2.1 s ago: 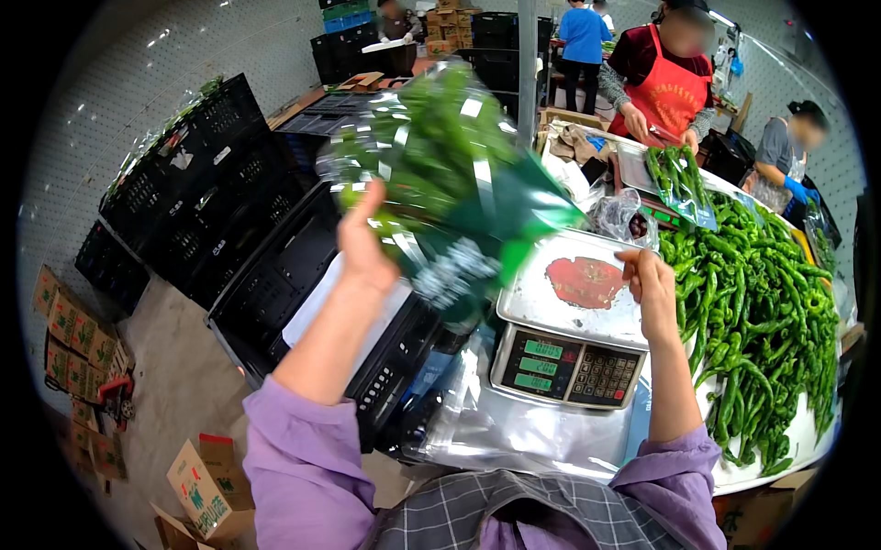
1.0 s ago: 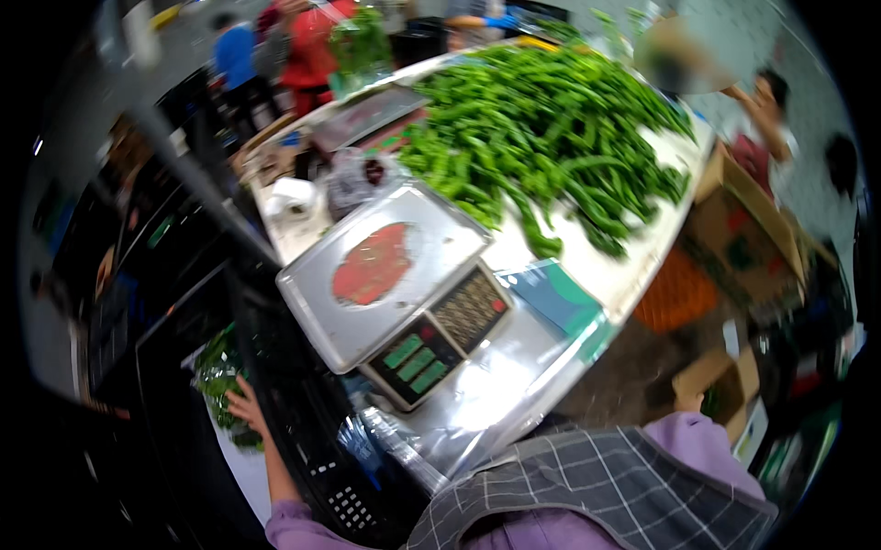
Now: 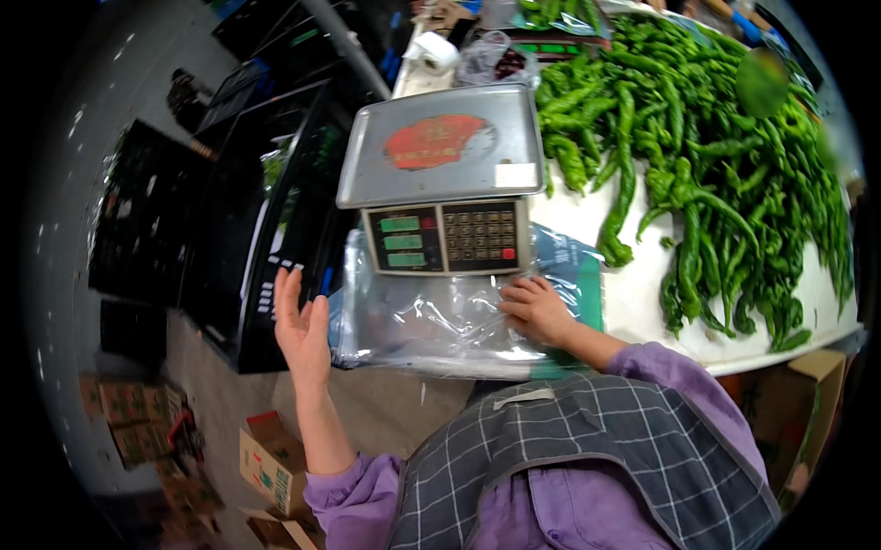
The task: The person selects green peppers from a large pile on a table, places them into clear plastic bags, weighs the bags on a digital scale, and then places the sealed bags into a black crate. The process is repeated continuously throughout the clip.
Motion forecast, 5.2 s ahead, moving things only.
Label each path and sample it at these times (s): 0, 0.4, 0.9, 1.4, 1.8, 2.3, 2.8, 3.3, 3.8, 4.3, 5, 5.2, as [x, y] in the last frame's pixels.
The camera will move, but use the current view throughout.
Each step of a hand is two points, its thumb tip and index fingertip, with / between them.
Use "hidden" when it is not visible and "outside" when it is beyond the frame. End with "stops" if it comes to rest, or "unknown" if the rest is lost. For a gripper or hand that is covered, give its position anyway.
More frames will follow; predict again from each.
clear plastic bag with teal label: [468, 319] [511, 286] [694, 193] [669, 228] [693, 214] [638, 224] [609, 237] [636, 236] [666, 198] [695, 138] [480, 189] [475, 187]
left hand: [321, 300]/[296, 270] [312, 278]/[303, 257] [481, 243]/[562, 271] [376, 149]/[456, 155] [463, 210]/[486, 201] [508, 214]/[502, 221] [501, 228]/[482, 230] [548, 233]/[562, 211] [591, 258]/[614, 232] [524, 217]/[543, 186] [407, 268]/[404, 250] [392, 244]/[393, 230]
right hand: [511, 319]/[506, 304] [624, 206]/[610, 202] [805, 259]/[799, 240] [750, 335]/[760, 336] [742, 307]/[746, 324] [679, 243]/[692, 201] [601, 251]/[609, 251] [553, 352]/[541, 331] [606, 256]/[613, 213] [602, 197]/[640, 153] [711, 151]/[706, 139] [700, 130]/[697, 114]

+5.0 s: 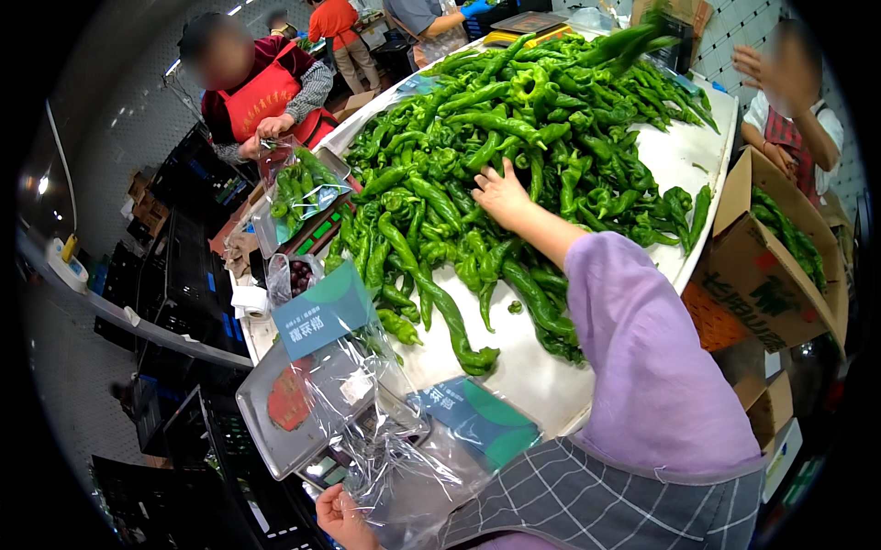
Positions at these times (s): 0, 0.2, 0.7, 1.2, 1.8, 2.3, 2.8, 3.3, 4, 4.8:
clear plastic bag with teal label: [355, 392] [353, 395] [419, 342] [531, 366] [396, 443] [431, 357] [431, 373] [445, 389] [442, 425] [465, 434]
stubby green pepper: hidden [443, 200] [687, 451] hidden hidden hidden hidden hidden hidden hidden
left hand: [347, 493]/[335, 483] [322, 488]/[315, 478] [297, 413]/[304, 394] [455, 418]/[450, 402] [385, 468]/[373, 459] [420, 410]/[409, 392] [428, 420]/[420, 406] [456, 454]/[445, 442] [501, 458]/[490, 444] [528, 497]/[526, 492]
right hand: [488, 197]/[477, 190] [451, 214]/[436, 206] [646, 480]/[656, 476] [554, 504]/[544, 492] [441, 427]/[432, 404] [482, 459]/[461, 450] [577, 313]/[573, 295] [522, 337]/[511, 324] [618, 457]/[592, 449] [565, 413]/[550, 393]

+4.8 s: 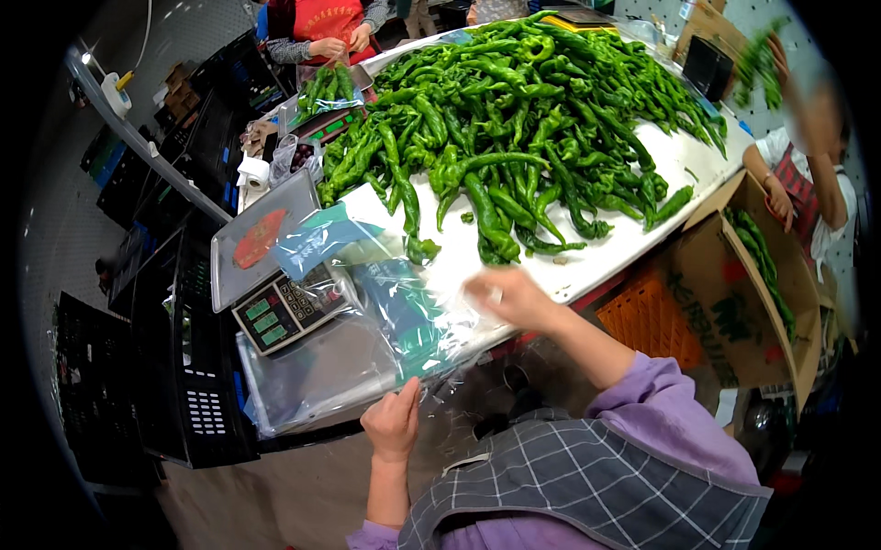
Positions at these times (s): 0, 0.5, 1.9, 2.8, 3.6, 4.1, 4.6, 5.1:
clear plastic bag with teal label: [379, 296] [391, 279] [424, 315] [442, 318] [416, 316] [410, 319] [438, 328] [424, 309]
thick straight green pepper: [487, 217] [543, 230] [433, 304] [447, 313] [432, 301] [414, 309] [466, 329] [436, 307]
slender dark green pepper: [515, 210] [515, 210] [515, 210] [545, 361] [417, 321] [406, 329] hidden hidden
long twisted green pepper: [409, 206] [409, 206] [409, 206] [409, 206] [407, 207] [558, 247] [466, 324] [431, 282]
left hand: [417, 390]/[415, 380] [430, 360]/[427, 349] [463, 368]/[458, 353] [515, 345]/[511, 324] [477, 388]/[471, 373] [470, 342]/[467, 329] [519, 352]/[515, 331] [488, 369]/[482, 354]
right hand: [473, 306]/[465, 284] [603, 256]/[578, 244] [542, 327]/[530, 324] [579, 377]/[553, 361] [417, 265]/[403, 236] [642, 223]/[616, 215] [520, 350]/[495, 322] [515, 348]/[482, 339]

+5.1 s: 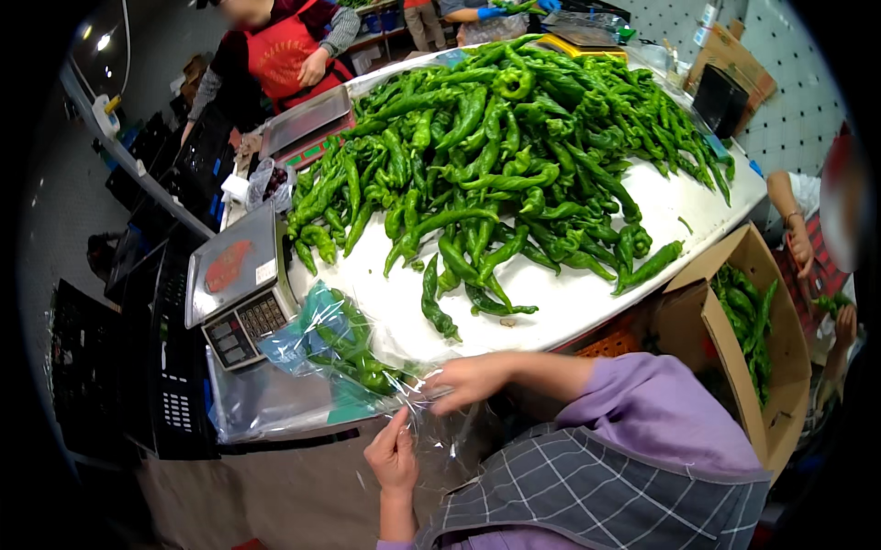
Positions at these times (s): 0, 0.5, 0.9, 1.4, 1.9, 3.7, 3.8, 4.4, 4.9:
clear plastic bag with teal label: [351, 357] [353, 350] [348, 363] [343, 371] [356, 338] [372, 358] [372, 353] [367, 365] [376, 359]
slim green pepper: hidden [415, 249] [495, 444] [374, 372] [338, 331] hidden hidden hidden hidden
tapered dark green pepper: hidden hidden hidden hidden hidden [601, 176] [604, 175] [516, 404] [377, 354]
left hand: [404, 425]/[401, 409] [398, 426]/[396, 410] [403, 406]/[400, 388] [391, 421]/[389, 402] [403, 401]/[400, 383] [388, 421]/[389, 412] [387, 415]/[391, 403] [427, 402]/[425, 381] [418, 407]/[415, 386]
right hand: [438, 408]/[407, 393] [408, 225]/[420, 225] [540, 464]/[505, 462] [387, 408]/[371, 366] [343, 357]/[335, 320] [577, 214]/[578, 196] [592, 207]/[598, 190] [516, 415]/[511, 401] [396, 384]/[379, 360]

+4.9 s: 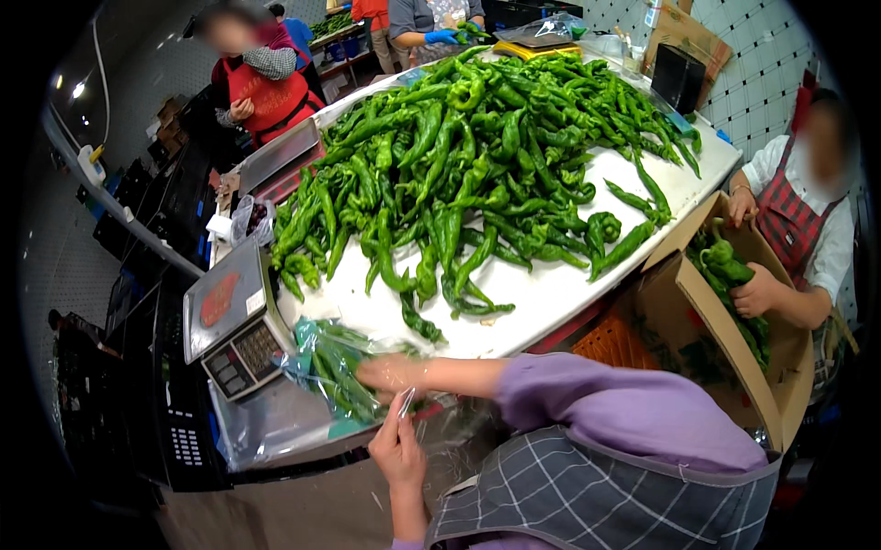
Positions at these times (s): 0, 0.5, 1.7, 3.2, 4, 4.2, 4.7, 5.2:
clear plastic bag with teal label: [358, 378] [365, 380] [285, 329] [219, 298] [197, 310] [210, 300] [225, 312] [218, 313]
tapered dark green pepper: [361, 374] hidden hidden hidden hidden [224, 306] [397, 319] [393, 317]
plump green pepper: hidden [404, 176] [259, 310] hidden hidden hidden hidden hidden
left hand: [403, 417]/[398, 398] [387, 413]/[383, 396] [383, 403]/[365, 368] [247, 357]/[211, 334] [210, 361]/[206, 347] [206, 353]/[197, 336] [214, 365]/[203, 350] [211, 390]/[191, 372]
right hand: [385, 400]/[367, 381] [418, 183]/[411, 173] [250, 325]/[243, 273] [266, 300]/[269, 264] [216, 324]/[199, 301] [215, 331]/[212, 314] [428, 332]/[416, 319] [440, 264]/[444, 267]

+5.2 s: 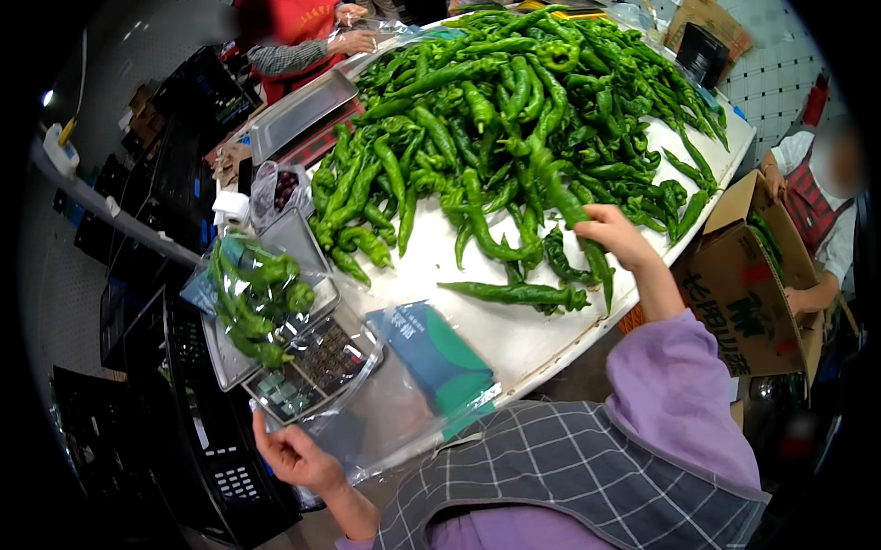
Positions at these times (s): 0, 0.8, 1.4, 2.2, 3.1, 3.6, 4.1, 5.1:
clear plastic bag with teal label: [268, 313] [230, 339] [230, 339] [237, 319] [217, 334] [227, 326] [263, 305] [204, 321]
long pointed green pepper: [575, 220] [256, 241] [262, 305] [423, 380] [279, 328] [279, 282] [265, 284] [204, 309]
left hand: [287, 428]/[251, 411] [330, 457]/[309, 443] [308, 483]/[291, 473] [305, 363]/[295, 349] [276, 363]/[263, 347] [313, 388]/[292, 360] [291, 388]/[299, 393] [65, 306]/[69, 318]
right hand: [575, 226]/[571, 230] [282, 275]/[289, 257] [208, 283]/[210, 266] [473, 380]/[438, 344] [328, 354]/[299, 354] [339, 321]/[306, 301] [374, 268]/[387, 280] [112, 122]/[117, 154]

